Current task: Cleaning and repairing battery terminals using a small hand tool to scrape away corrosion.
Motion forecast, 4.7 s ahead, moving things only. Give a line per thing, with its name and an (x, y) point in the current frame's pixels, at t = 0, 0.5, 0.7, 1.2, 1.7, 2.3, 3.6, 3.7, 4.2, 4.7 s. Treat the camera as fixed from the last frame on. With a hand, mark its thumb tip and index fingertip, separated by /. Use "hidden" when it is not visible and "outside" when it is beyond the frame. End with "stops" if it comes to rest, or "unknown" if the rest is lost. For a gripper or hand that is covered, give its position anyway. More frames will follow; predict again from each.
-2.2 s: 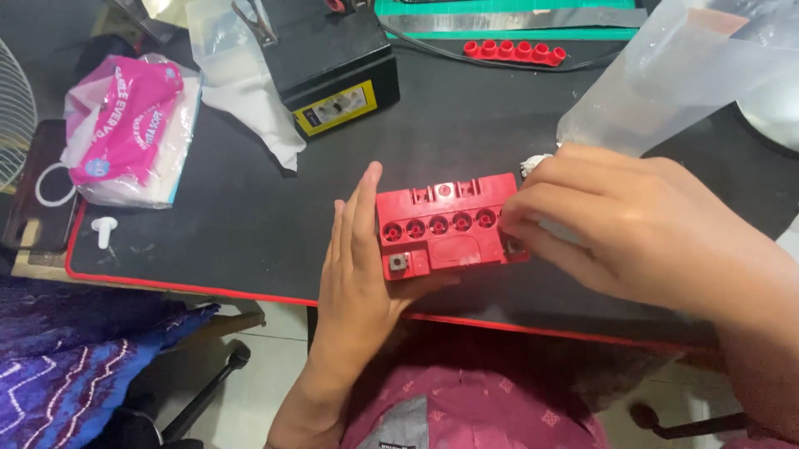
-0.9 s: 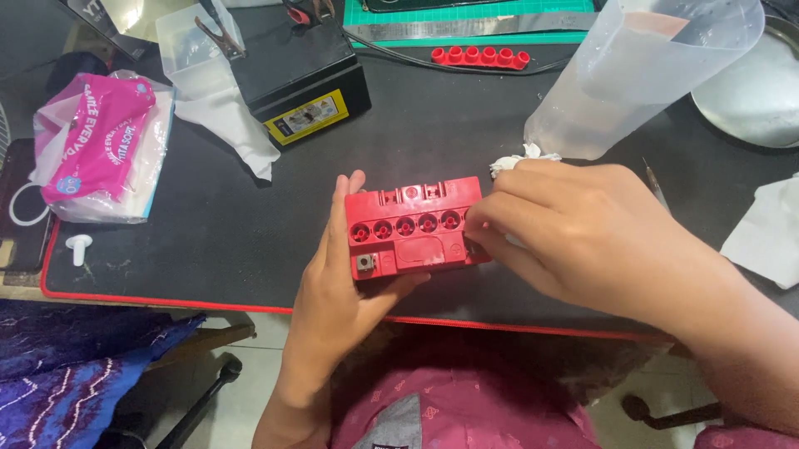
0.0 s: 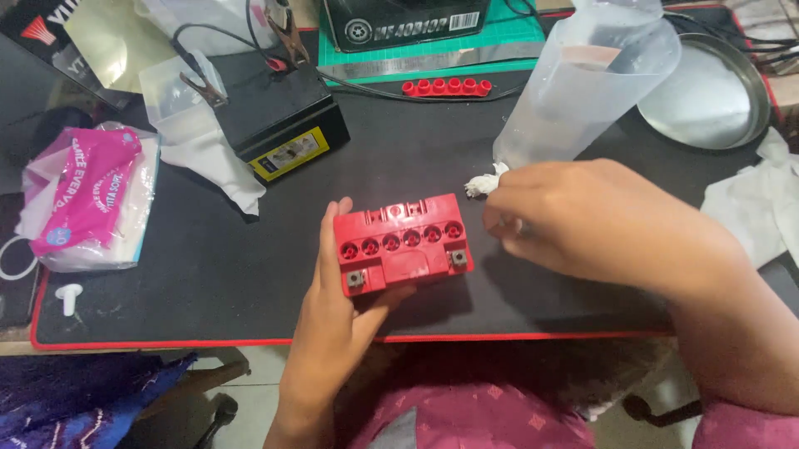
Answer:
thin metal needle tool: hidden hidden hidden (479, 229) (478, 233) (483, 241) (476, 247) hidden hidden hidden
left hand: (408, 289)/(329, 205) (399, 286)/(345, 189) (394, 283)/(332, 194) (396, 281)/(335, 195) stops
right hand: (507, 230)/(526, 230) (496, 214)/(499, 216) (493, 231)/(487, 226) (490, 229)/(489, 225) (487, 233)/(492, 229) (491, 238)/(495, 236) (490, 236)/(499, 253) (495, 229)/(499, 248) stops

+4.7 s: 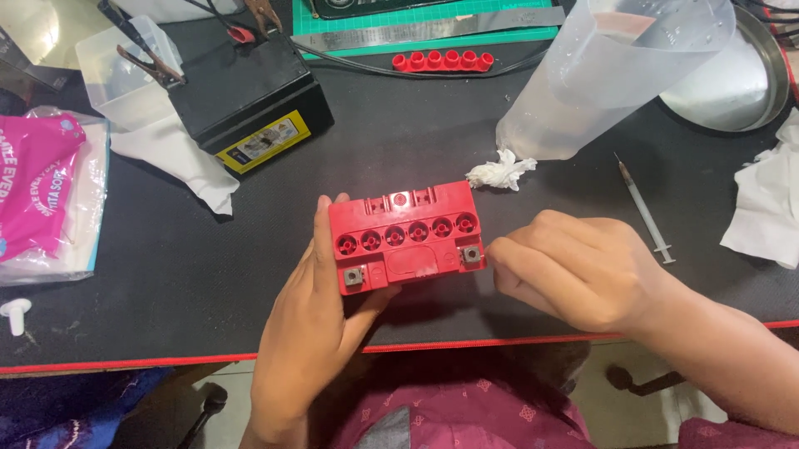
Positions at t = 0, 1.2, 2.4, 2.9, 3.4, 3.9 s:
right hand: (514, 234)/(512, 254) (496, 259)/(500, 260) (457, 256)/(453, 256) (442, 227)/(460, 237) (431, 236)/(440, 233) (444, 253)/(444, 244)

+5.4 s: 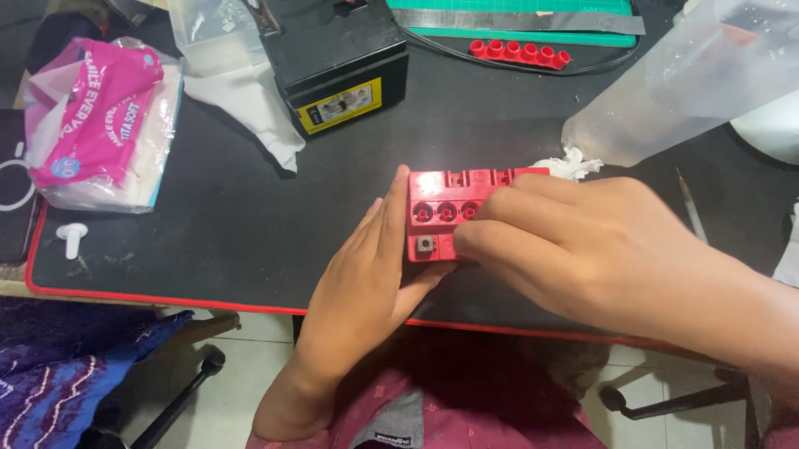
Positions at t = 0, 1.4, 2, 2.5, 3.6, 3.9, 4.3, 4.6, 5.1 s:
red-topped black battery: (464, 215) (483, 224) (492, 233) (487, 231) stops
thin metal needle tool: hidden (481, 294) (487, 293) (463, 270) (453, 279) (454, 274) (471, 272) (486, 279) (485, 267)
left hand: (456, 273)/(402, 174) (449, 280)/(407, 169) (477, 287)/(452, 205) (473, 291)/(449, 203) (473, 297)/(444, 203) (468, 296)/(444, 203) (473, 287)/(447, 203) (474, 288)/(447, 203) (469, 279)/(442, 198)
right hand: (477, 237)/(480, 237) (489, 295)/(499, 300) (497, 295)/(503, 299) (472, 281)/(479, 275) (462, 278)/(471, 280) (463, 275)/(470, 273) (484, 267)/(489, 270) (503, 278)/(507, 279) (499, 261)/(505, 264)

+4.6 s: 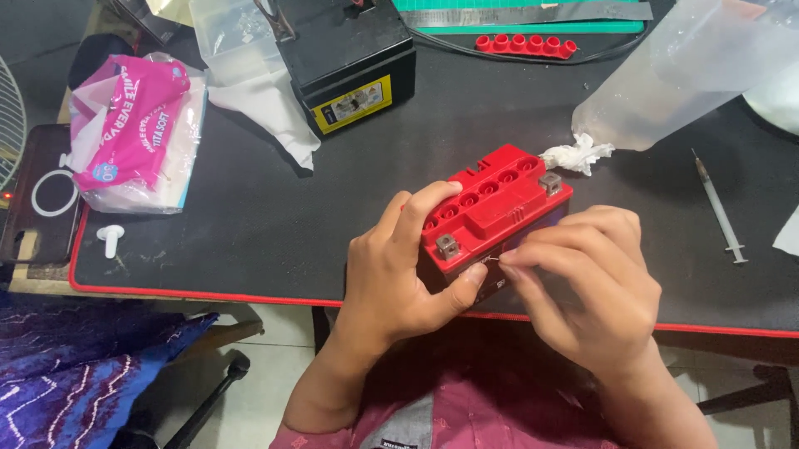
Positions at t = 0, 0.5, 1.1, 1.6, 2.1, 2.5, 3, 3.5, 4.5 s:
red-topped black battery: (493, 216) (490, 213) (495, 220) (494, 219) (491, 216) (486, 215) (491, 223) (500, 246) (499, 243)
thin metal needle tool: (492, 259) (491, 248) hidden hidden hidden hidden hidden hidden (549, 262)
left hand: (481, 270)/(452, 189) (476, 261)/(447, 185) (482, 264)/(442, 187) (483, 259)/(442, 186) (480, 269)/(442, 188) (477, 282)/(440, 189) (483, 288)/(441, 196) (483, 299)/(458, 216) (508, 292)/(470, 208)
right hand: (508, 257)/(513, 258) (504, 242)/(511, 245) (557, 223)/(563, 228) (577, 216)/(578, 228) (482, 254)/(475, 259) (466, 253)/(474, 267) (494, 254)/(496, 264) (493, 291)/(507, 293) (566, 251)/(570, 264)

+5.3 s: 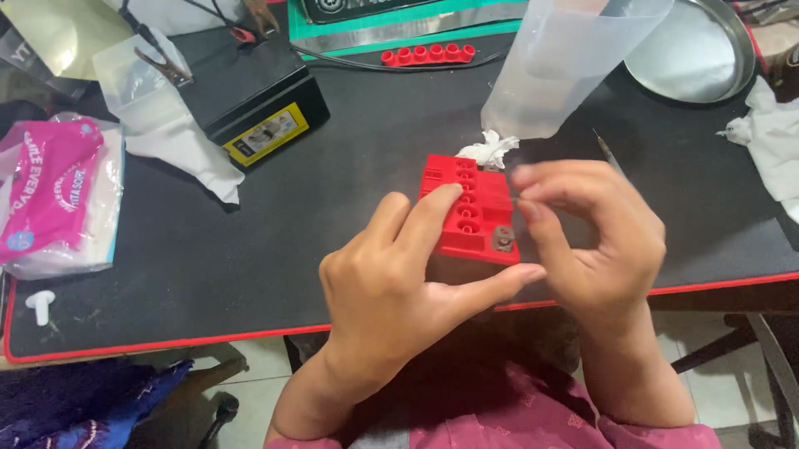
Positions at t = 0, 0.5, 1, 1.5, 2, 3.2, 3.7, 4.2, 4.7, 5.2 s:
red-topped black battery: (469, 212) (467, 206) (472, 221) (466, 208) (468, 218) (466, 218) (468, 218) (469, 223) (471, 225) (475, 228)
thin metal needle tool: (500, 243) (533, 232) (525, 182) (527, 183) (529, 184) (515, 183) (516, 185) (512, 185) (508, 184) hidden
left hand: (540, 274)/(450, 189) (517, 257)/(446, 188) (503, 267)/(441, 203) (492, 275)/(425, 151) (509, 295)/(445, 186) (508, 294)/(444, 192) (508, 294)/(450, 196) (509, 297)/(454, 202) (510, 300)/(456, 205) (513, 302)/(462, 211)
right hand: (531, 193)/(528, 198) (540, 226)/(557, 226) (538, 191)/(543, 194) (546, 164)/(547, 166) (549, 177)/(560, 181) (527, 177)/(532, 180) (536, 181)/(543, 187) (554, 186)/(530, 176) (556, 202)/(534, 179) (536, 202)/(528, 187)

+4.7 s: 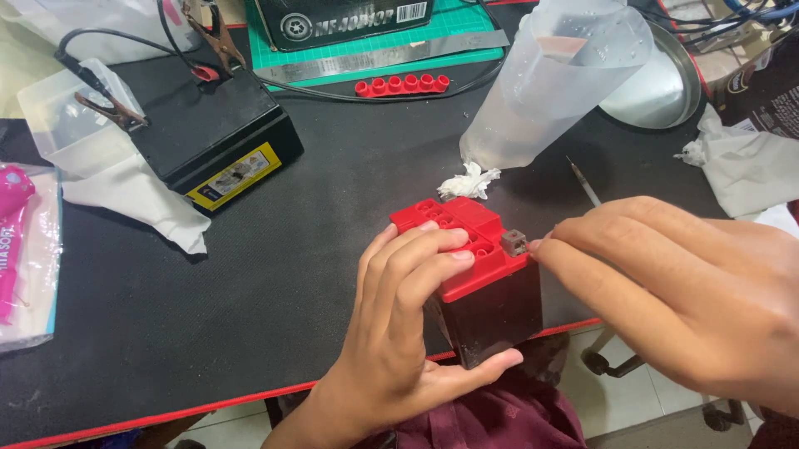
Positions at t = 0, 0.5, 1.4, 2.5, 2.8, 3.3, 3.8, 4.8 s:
right hand: (579, 269)/(549, 239) (552, 262)/(540, 243) (588, 232)/(553, 249) (583, 259)/(556, 249) (545, 257)/(551, 254) (606, 250)/(535, 219) (575, 267)/(537, 253) (547, 271)/(507, 257)

